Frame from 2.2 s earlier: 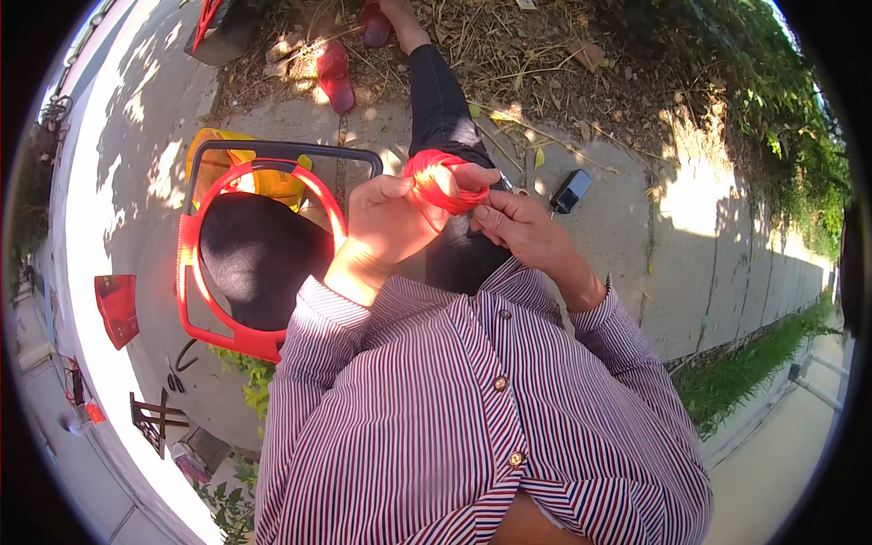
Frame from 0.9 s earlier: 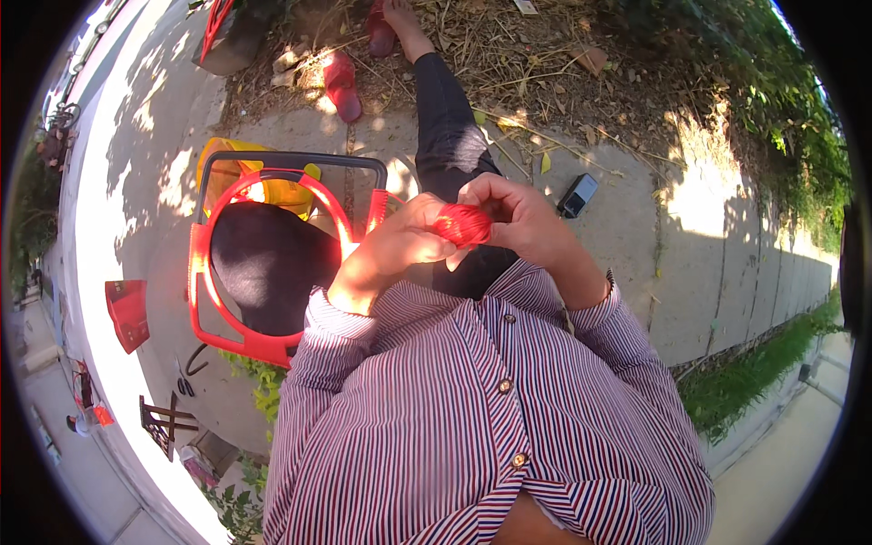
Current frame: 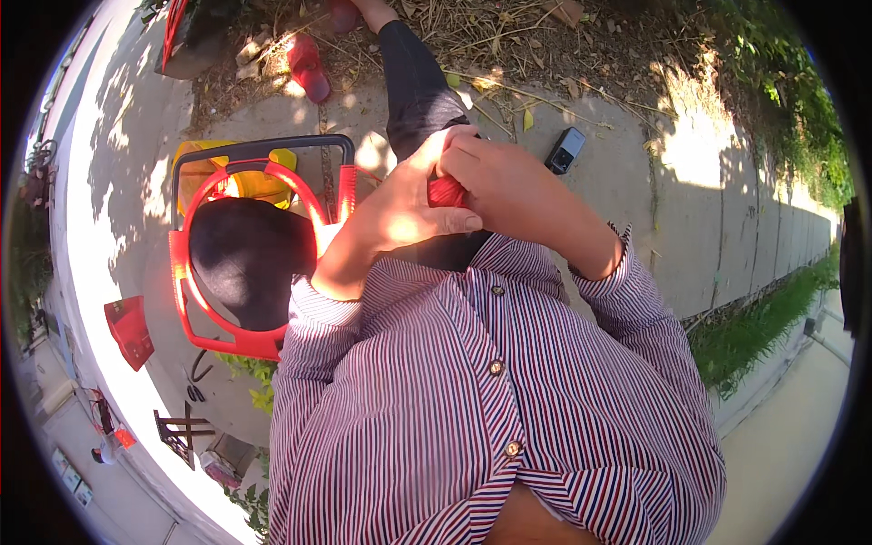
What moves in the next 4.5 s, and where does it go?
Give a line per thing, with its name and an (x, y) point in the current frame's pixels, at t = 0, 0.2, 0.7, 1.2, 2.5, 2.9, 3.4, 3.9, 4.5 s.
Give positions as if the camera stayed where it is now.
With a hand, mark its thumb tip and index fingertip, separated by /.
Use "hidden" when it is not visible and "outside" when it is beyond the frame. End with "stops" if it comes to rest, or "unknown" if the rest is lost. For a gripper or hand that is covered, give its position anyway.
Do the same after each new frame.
bundle of red cord: (447, 192) (444, 200) (399, 181) (355, 170) (297, 190) (257, 222) (285, 214) (354, 201) (377, 191)
left hand: (476, 223)/(479, 143) (471, 233)/(480, 182) (420, 168)/(426, 172) (369, 158)/(374, 159) (306, 180)/(306, 139) (280, 204)/(280, 193) (315, 205)/(311, 196) (390, 216)/(387, 205) (398, 203)/(400, 197)
right hand: (467, 188)/(458, 176) (459, 191)/(449, 174) (549, 150)/(544, 134) (531, 237)/(534, 236) (363, 153)/(357, 144) (345, 230)/(338, 221) (360, 243)/(342, 255) (358, 227)/(333, 163) (399, 216)/(353, 150)

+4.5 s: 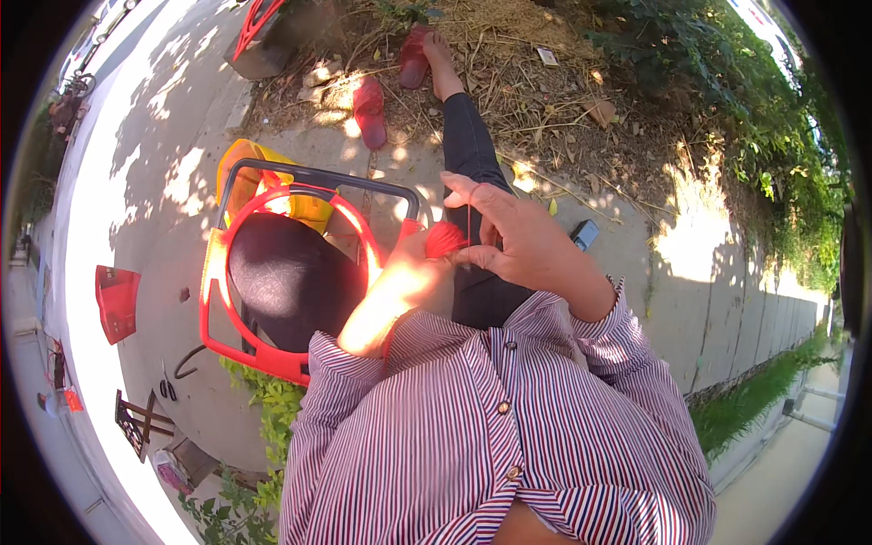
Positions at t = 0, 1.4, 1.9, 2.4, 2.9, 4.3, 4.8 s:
bundle of red cord: (443, 241) (441, 220) (469, 243) (432, 218) (472, 260) (453, 232) (452, 212)
left hand: (459, 257)/(461, 251) (443, 236)/(434, 224) (469, 268)/(476, 248) (438, 235)/(453, 219) (460, 273)/(459, 265) (441, 235)/(460, 236) (456, 234)/(449, 239)
right hand: (471, 266)/(446, 200) (440, 297)/(440, 304) (481, 212)/(479, 222) (476, 245)/(479, 254) (470, 237)/(473, 244) (484, 239)/(489, 248) (486, 249)/(483, 218)

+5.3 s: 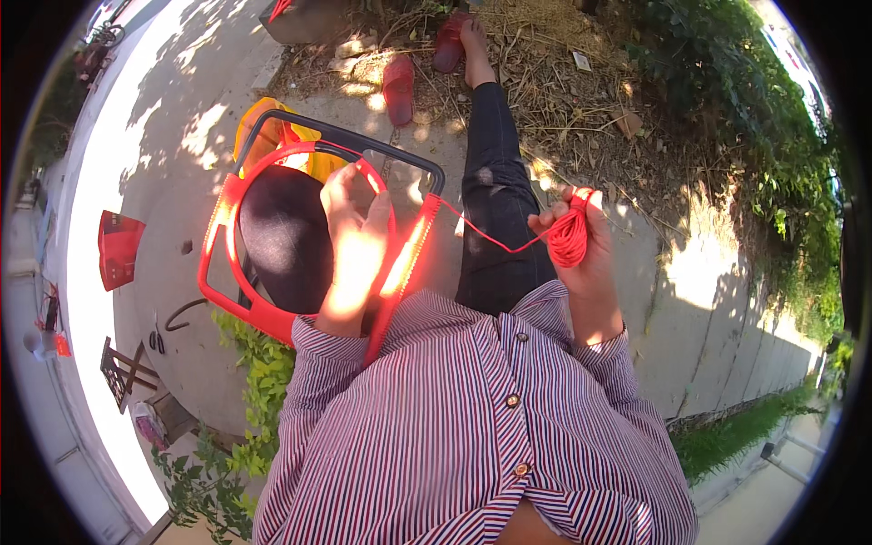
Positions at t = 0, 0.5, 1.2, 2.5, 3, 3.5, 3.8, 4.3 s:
bundle of red cord: (570, 232) (621, 299) (650, 341) (711, 248) (549, 180) (530, 160) (515, 155) (665, 227)
black metal frame with red plastic ring: (316, 232) (311, 231) (441, 163) (491, 183) (505, 189) (494, 190) (501, 193) (505, 202)
left hand: (383, 193)/(365, 170) (349, 214)/(368, 227) (442, 140)/(470, 158) (517, 189)/(511, 149) (513, 134)/(512, 144) (500, 132)/(487, 149) (512, 126)/(504, 149) (520, 134)/(519, 160)
right hand: (595, 201)/(565, 195) (652, 257)/(620, 262) (683, 329)/(664, 305) (750, 277)/(733, 175) (564, 190)/(560, 162) (519, 168)/(536, 146) (523, 166)/(535, 136) (680, 224)/(656, 206)

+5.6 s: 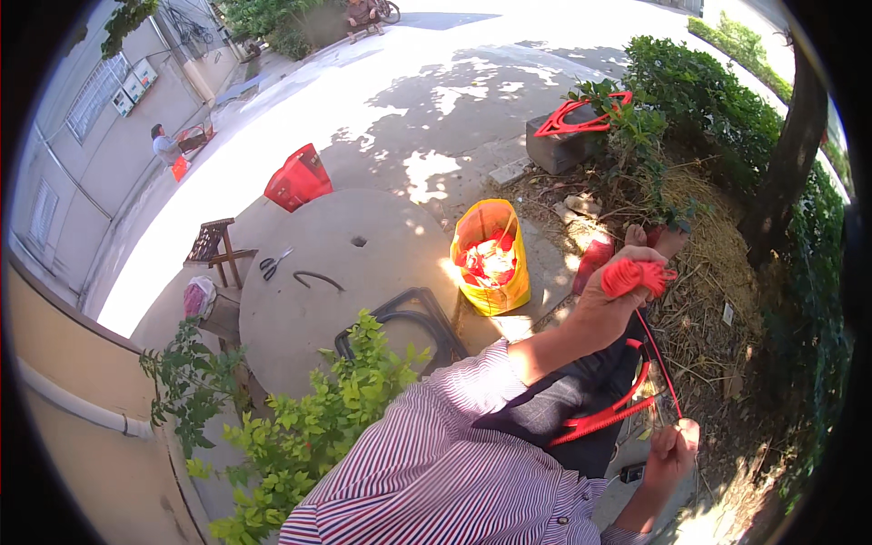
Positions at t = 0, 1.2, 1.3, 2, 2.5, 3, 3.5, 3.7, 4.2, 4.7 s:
bundle of red cord: (635, 278) (580, 522) (563, 527) (659, 431) (653, 398) (664, 537) (622, 455) (641, 425) (640, 393) (678, 472)
black metal frame with red plastic ring: (620, 388) (621, 404) (618, 406) (620, 403) (620, 407) (620, 404) (661, 390) (661, 390) (661, 390) (631, 403)
left hand: (648, 290)/(656, 279) (638, 409)/(652, 390) (637, 408)/(652, 390) (647, 351)/(647, 367) (661, 358)/(656, 376) (652, 379)/(643, 386) (626, 454)/(649, 431) (643, 426)/(662, 407) (633, 381)/(650, 376) (633, 415)/(643, 401)
right hand: (680, 431)/(677, 409) outside/(575, 507) outside/(563, 514) (644, 448)/(663, 424) (649, 407)/(666, 392) (678, 541)/(662, 533) (640, 453)/(614, 448) (657, 427)/(629, 416) (640, 403)/(652, 387) (678, 480)/(687, 452)

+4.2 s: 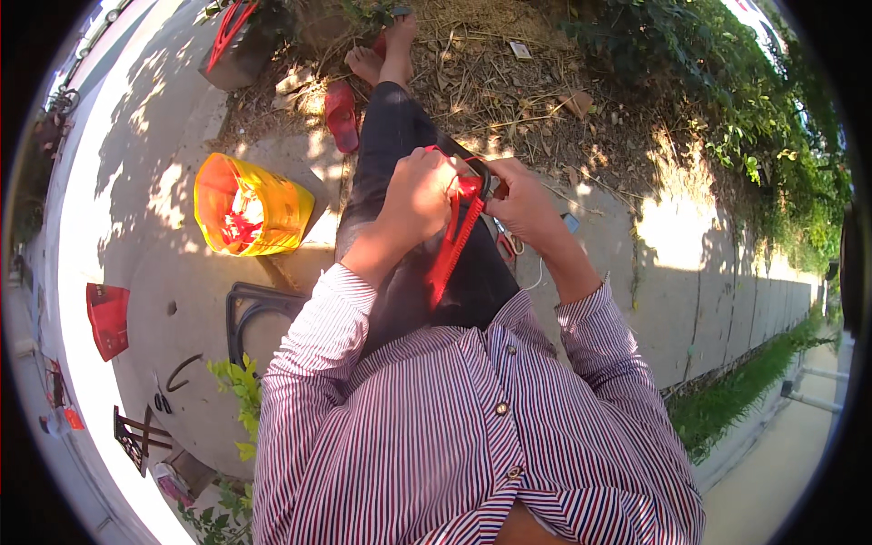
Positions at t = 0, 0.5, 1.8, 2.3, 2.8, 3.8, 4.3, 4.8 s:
bundle of red cord: (471, 187) (584, 255) (507, 179) (619, 283) (498, 211) (490, 315) (593, 277) (455, 178)
black metal frame with red plastic ring: (456, 225) (456, 217) (449, 230) (453, 223) (452, 188) (458, 220) (459, 229) (451, 221)
left hand: (450, 183)/(463, 165) (485, 211)/(484, 191) (464, 159)/(470, 179) (476, 179)/(473, 186) (500, 233)/(509, 205) (486, 212)/(483, 188) (458, 163)/(457, 164) (443, 138)/(455, 159)
right hand: (483, 195)/(481, 170) (593, 265)/(574, 220) (501, 189)/(507, 160) (651, 261)/(616, 257) (528, 224)/(510, 192) (494, 335)/(496, 297) (588, 296)/(600, 252) (481, 194)/(489, 169)

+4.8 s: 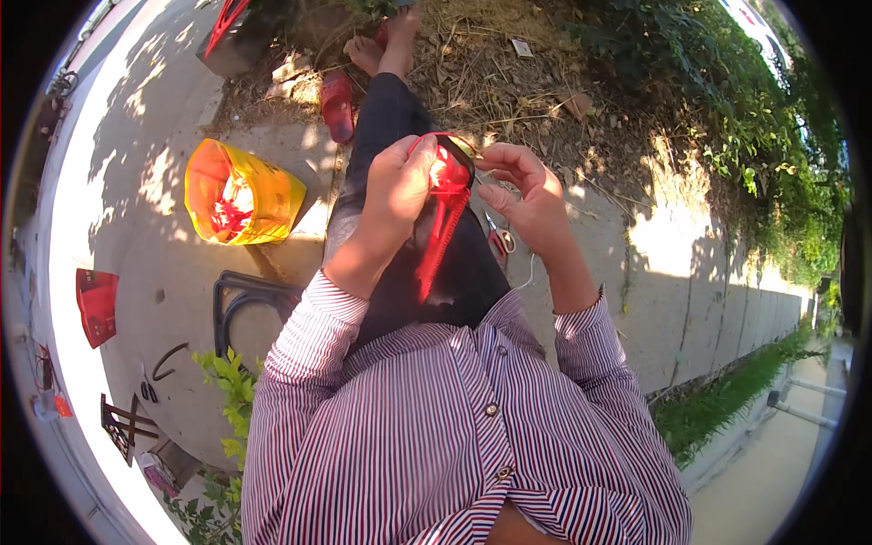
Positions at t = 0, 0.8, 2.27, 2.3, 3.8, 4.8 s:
bundle of red cord: (448, 174) (606, 253) (534, 336) (518, 365) (444, 177) (587, 303)
left hand: (438, 133)/(449, 155) (468, 191)/(467, 193) (478, 210)/(475, 193) (477, 210)/(475, 191) (447, 162)/(445, 173) (469, 191)/(478, 195)
right hand: (475, 192)/(484, 167) (618, 250)/(598, 256) (559, 337)/(551, 286) (537, 363)/(527, 309) (465, 197)/(467, 171) (622, 268)/(595, 270)

